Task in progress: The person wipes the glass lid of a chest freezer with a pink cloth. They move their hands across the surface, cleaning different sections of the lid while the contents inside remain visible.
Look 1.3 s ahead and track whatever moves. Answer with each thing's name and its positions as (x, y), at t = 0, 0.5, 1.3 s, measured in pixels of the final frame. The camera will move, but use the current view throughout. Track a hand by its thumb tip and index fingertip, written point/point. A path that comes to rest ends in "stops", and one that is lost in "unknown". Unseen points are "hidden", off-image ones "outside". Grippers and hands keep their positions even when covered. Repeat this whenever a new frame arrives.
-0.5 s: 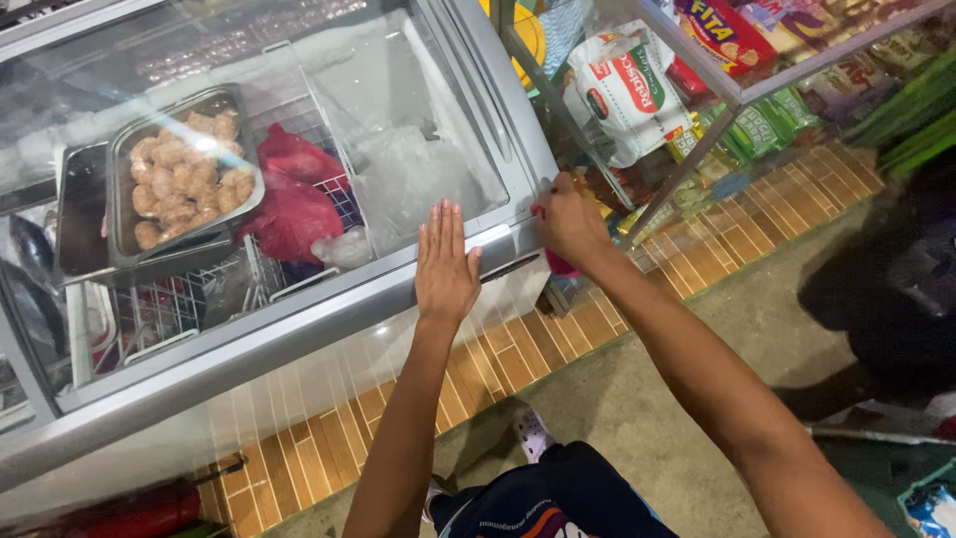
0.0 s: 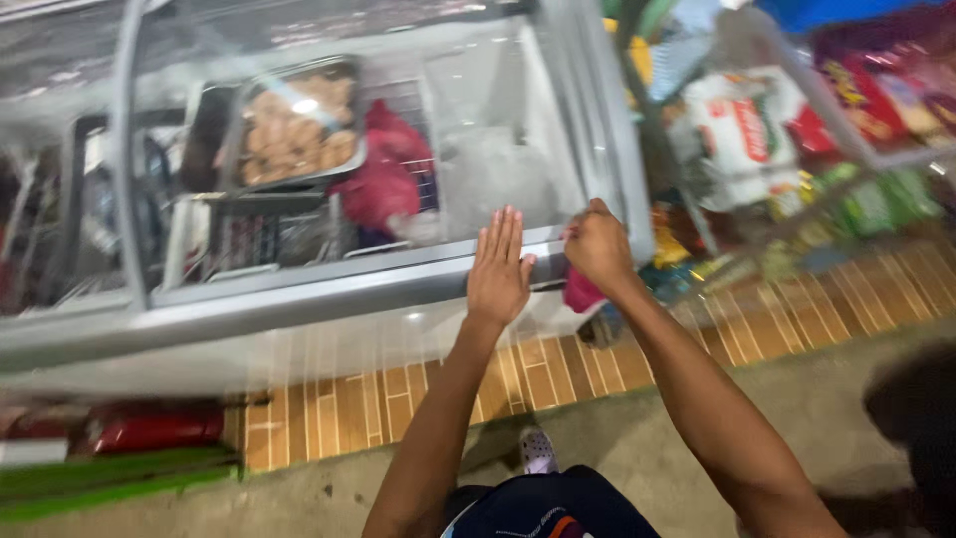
pink cloth: (583, 287) (482, 272) (266, 287)
left hand: (529, 256)/(512, 214) (379, 269)/(293, 255) (164, 355)/(162, 312)
right hand: (571, 235)/(564, 233) (402, 267)/(402, 266) (156, 296)/(177, 295)

